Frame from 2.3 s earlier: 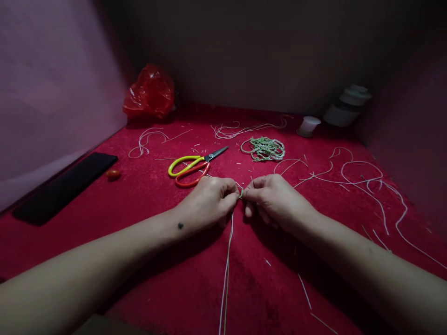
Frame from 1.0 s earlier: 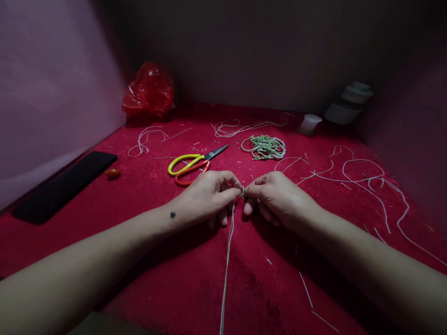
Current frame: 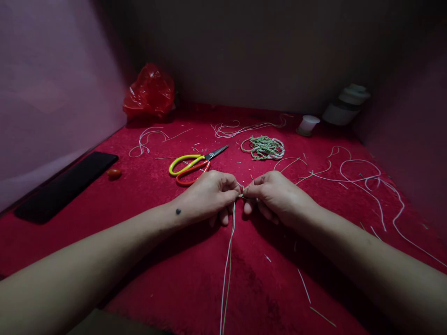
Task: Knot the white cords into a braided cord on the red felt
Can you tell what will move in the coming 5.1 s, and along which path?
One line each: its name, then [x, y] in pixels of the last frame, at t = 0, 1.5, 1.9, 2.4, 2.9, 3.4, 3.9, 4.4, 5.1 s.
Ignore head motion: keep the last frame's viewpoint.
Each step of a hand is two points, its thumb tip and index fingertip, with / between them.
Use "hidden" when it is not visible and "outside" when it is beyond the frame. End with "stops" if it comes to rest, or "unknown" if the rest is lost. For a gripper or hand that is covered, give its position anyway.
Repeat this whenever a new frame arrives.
left hand: [243, 195]/[242, 199] [241, 191]/[235, 198] [243, 216]/[229, 219] unknown
right hand: [243, 193]/[248, 209] [246, 195]/[247, 209] [246, 195]/[247, 209] [246, 195]/[248, 210] [246, 196]/[249, 209] [245, 196]/[247, 210] [241, 196]/[248, 209] [243, 198]/[246, 210] [246, 195]/[250, 196]

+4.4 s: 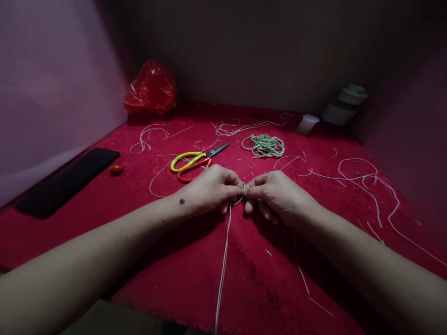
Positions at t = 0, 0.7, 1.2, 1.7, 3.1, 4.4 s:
right hand: [244, 195]/[247, 206] [247, 191]/[251, 192] [276, 179]/[281, 189] [295, 173]/[291, 177] [249, 191]/[247, 197] [247, 188]/[251, 201]

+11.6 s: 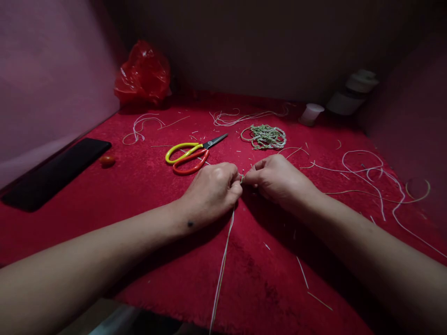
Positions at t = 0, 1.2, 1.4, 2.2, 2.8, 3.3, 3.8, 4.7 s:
left hand: [234, 182]/[235, 187] [236, 181]/[237, 187] [237, 183]/[240, 187] [243, 180]/[240, 189] [231, 212]/[230, 216] unknown
right hand: [246, 183]/[254, 185] [246, 182]/[255, 185] [247, 183]/[255, 185] [245, 181]/[255, 184] [247, 182]/[254, 185] [245, 182]/[253, 186] [244, 182]/[253, 187] [245, 187]/[247, 194]

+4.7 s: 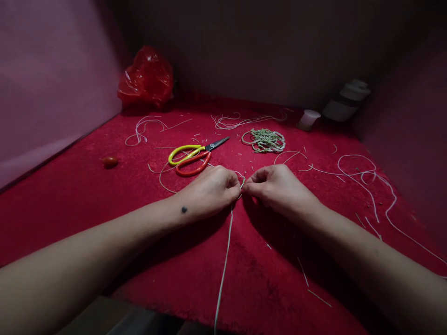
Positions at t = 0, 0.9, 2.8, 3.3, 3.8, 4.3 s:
left hand: [241, 191]/[236, 202] [232, 190]/[232, 199] [244, 212]/[247, 215] [147, 165]/[151, 168] unknown
right hand: [247, 189]/[249, 196] [248, 185]/[250, 193] [264, 179]/[260, 179] [265, 187]/[262, 181] [259, 187]/[258, 187] [252, 190]/[246, 191]

